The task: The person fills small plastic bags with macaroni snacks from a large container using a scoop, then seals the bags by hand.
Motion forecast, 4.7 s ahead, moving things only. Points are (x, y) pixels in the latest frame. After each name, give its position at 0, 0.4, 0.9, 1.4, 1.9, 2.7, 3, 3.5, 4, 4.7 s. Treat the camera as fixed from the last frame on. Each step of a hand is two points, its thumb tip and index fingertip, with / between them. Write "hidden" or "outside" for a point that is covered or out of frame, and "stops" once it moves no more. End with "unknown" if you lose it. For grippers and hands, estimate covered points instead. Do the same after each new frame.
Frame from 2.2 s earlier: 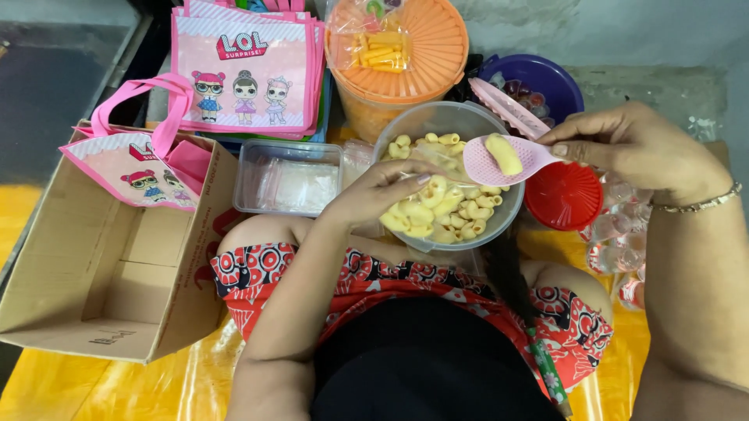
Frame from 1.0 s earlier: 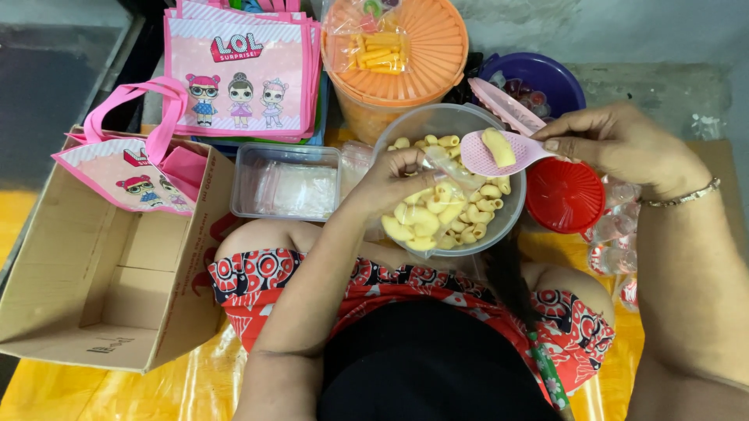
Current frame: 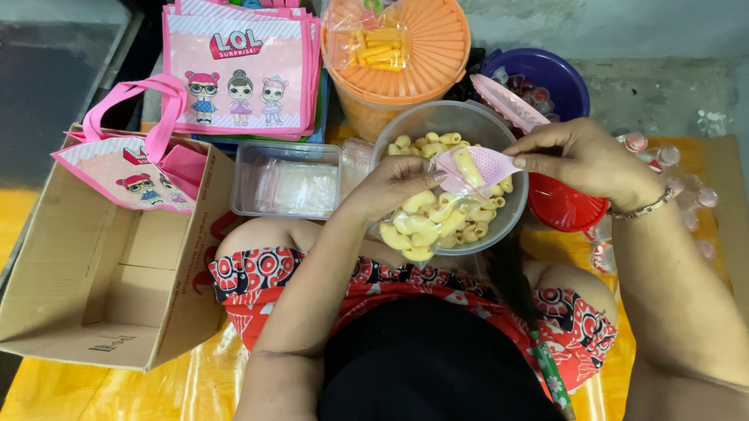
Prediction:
pink plastic scoop: (481, 167) (473, 169) (460, 162) (497, 155) (523, 136) hidden hidden (476, 200) stops
small clear zip bag of macaroni snacks: (424, 216) (428, 216) (428, 219) (434, 213) (430, 210) (432, 206) (435, 208) (446, 223) (454, 252) (469, 280)
left hand: (443, 178)/(439, 185) (449, 186)/(458, 184) (441, 190)/(452, 176) (448, 196)/(452, 173) (439, 181)/(444, 170) (437, 166)/(432, 150) (450, 180)/(446, 153) (460, 202)/(458, 180) (457, 222)/(457, 209) (478, 254)/(482, 251)
right hand: (517, 165)/(502, 155) (504, 164)/(490, 157) (498, 161)/(494, 153) (541, 162)/(537, 155) (564, 158)/(564, 148) (472, 191)/(463, 187) (439, 216)/(448, 195) (445, 217)/(444, 197) (489, 228)/(490, 219) (484, 262)/(494, 247)

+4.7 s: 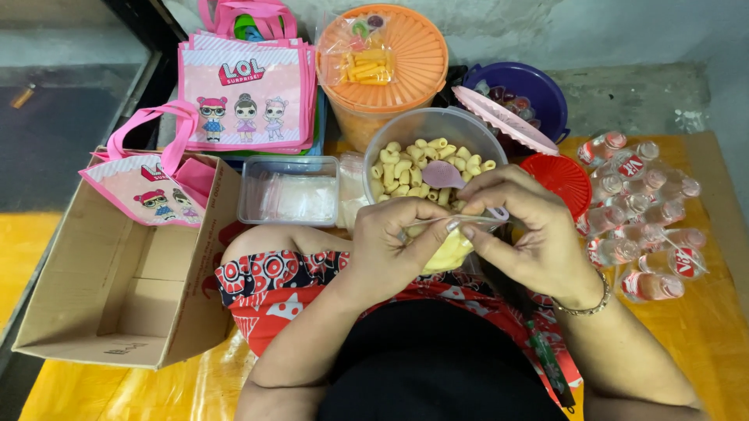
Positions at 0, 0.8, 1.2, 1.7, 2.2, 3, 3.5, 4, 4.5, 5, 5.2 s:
small clear zip bag of macaroni snacks: (445, 243) (438, 250) (431, 263) (444, 263) (448, 269) (449, 277) (442, 263) (431, 285) (443, 265) (439, 268) (437, 259)
left hand: (451, 220)/(454, 217) (436, 229)/(440, 224) (459, 276)/(452, 245) (444, 246)/(444, 248) (446, 250)/(451, 249) (453, 255)/(457, 254) (431, 243)/(439, 245) (440, 246)/(445, 249) (441, 250)/(439, 257) (436, 248)/(437, 245) (436, 242)/(436, 245)
right hand: (457, 227)/(463, 212) (472, 229)/(471, 235) (465, 262)/(469, 261) (468, 251)/(467, 240) (468, 252)/(469, 249) (464, 247)/(465, 251) (451, 254)/(454, 236) (452, 250)/(451, 253) (458, 256)/(457, 241) (464, 246)/(459, 252) (446, 257)/(448, 241)

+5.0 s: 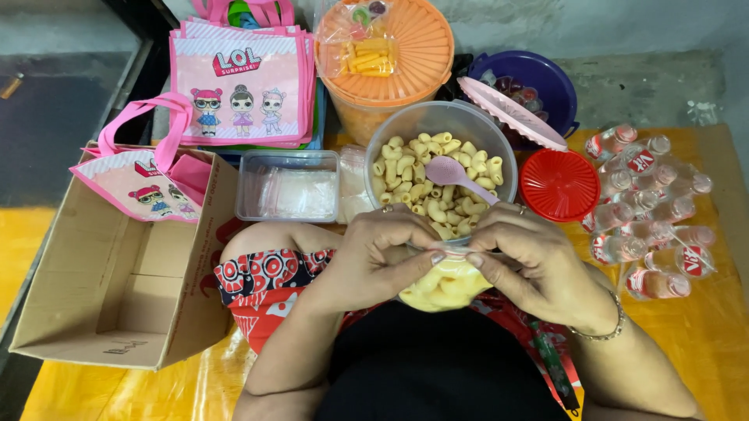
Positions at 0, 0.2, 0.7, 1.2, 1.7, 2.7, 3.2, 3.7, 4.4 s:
small clear zip bag of macaroni snacks: (445, 278) (443, 268) (429, 261) (430, 238) (443, 212) (456, 233) (456, 258) (443, 235) (438, 235)
left hand: (442, 257)/(443, 255) (441, 251)/(441, 253) (437, 234)/(437, 239) (422, 204)/(422, 206) (423, 178)/(431, 168) (444, 237)/(448, 242) (443, 239)/(437, 239) (437, 233)/(436, 238) (424, 223)/(421, 221)
right hand: (471, 256)/(466, 261) (452, 267)/(455, 251) (444, 236)/(446, 239) (469, 220)/(477, 225) (487, 214)/(496, 226) (460, 234)/(453, 201) (480, 226)/(482, 222) (455, 233)/(449, 229) (465, 214)/(469, 209)

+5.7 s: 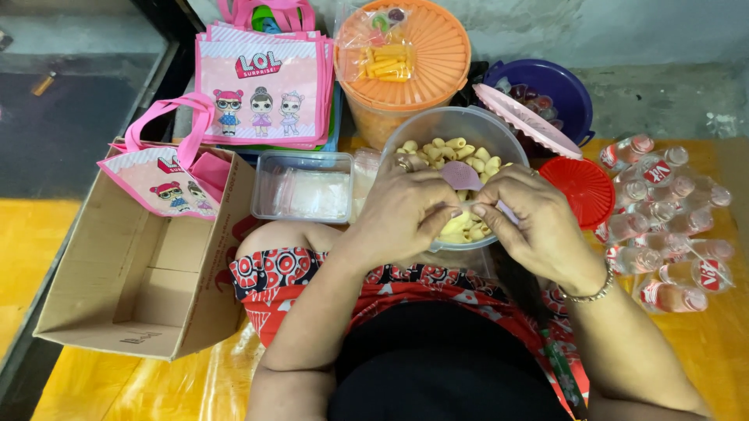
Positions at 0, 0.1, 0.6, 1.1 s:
small clear zip bag of macaroni snacks: (458, 221) (453, 218) (448, 213) (443, 201)
left hand: (455, 215)/(457, 214) (446, 212)/(446, 210) (418, 201)/(416, 202) (413, 180)/(410, 185)
right hand: (476, 206)/(478, 210) (474, 203)/(478, 208) (491, 191)/(498, 197) (494, 186)/(498, 195)

